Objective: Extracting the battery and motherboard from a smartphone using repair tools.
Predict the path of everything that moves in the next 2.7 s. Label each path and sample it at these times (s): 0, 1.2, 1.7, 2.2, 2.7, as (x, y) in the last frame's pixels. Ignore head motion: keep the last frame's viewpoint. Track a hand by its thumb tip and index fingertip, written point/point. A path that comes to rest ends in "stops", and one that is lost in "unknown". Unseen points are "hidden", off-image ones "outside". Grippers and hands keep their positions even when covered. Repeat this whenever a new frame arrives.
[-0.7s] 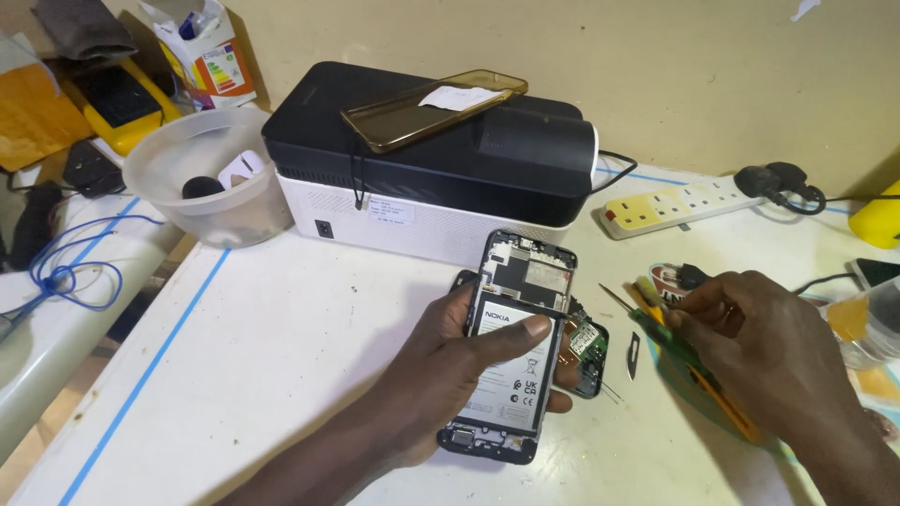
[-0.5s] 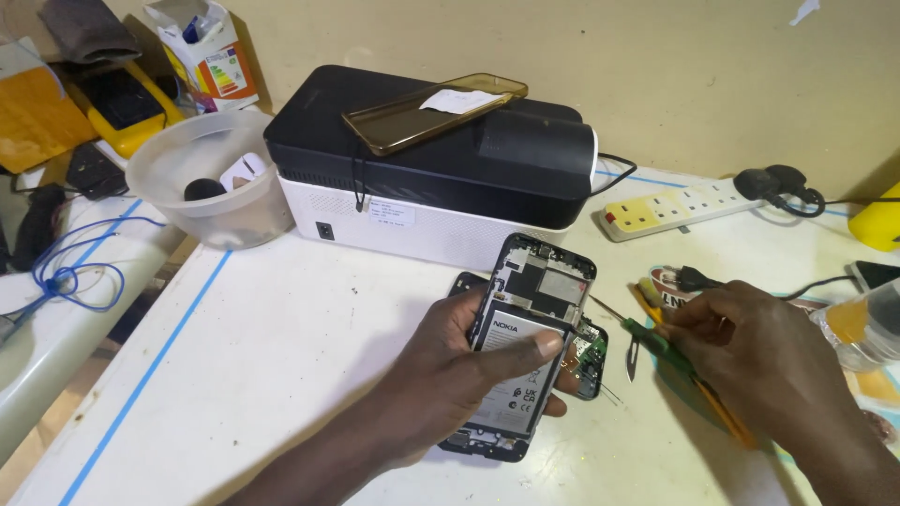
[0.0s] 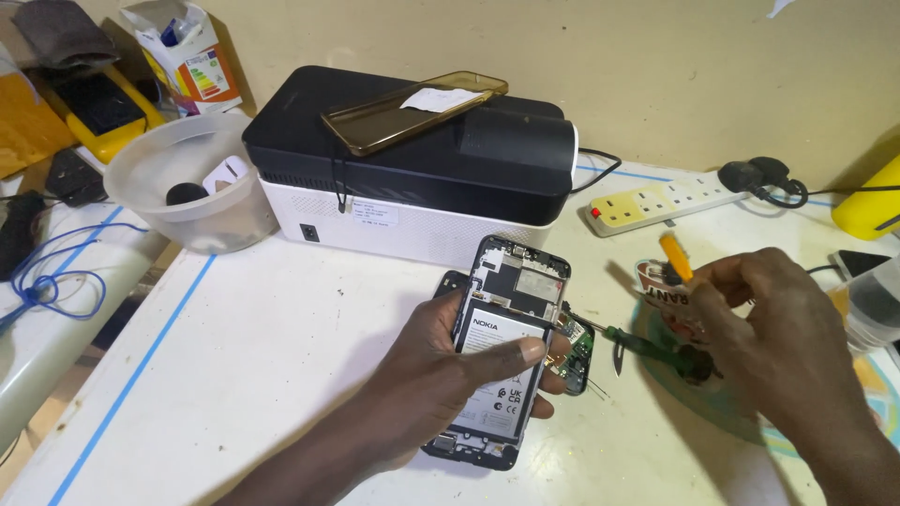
orange toothbrush: (689, 278) (637, 284) (751, 261) (766, 326) (624, 295)
left hand: (545, 346)/(547, 311) (543, 331)/(537, 307) (542, 335)/(538, 296) (560, 368)/(552, 316) (530, 322)/(550, 316)
right hand: (706, 291)/(700, 293) (641, 292)/(657, 286) (771, 245)/(773, 272) (896, 272)/(890, 316) (637, 308)/(618, 294)

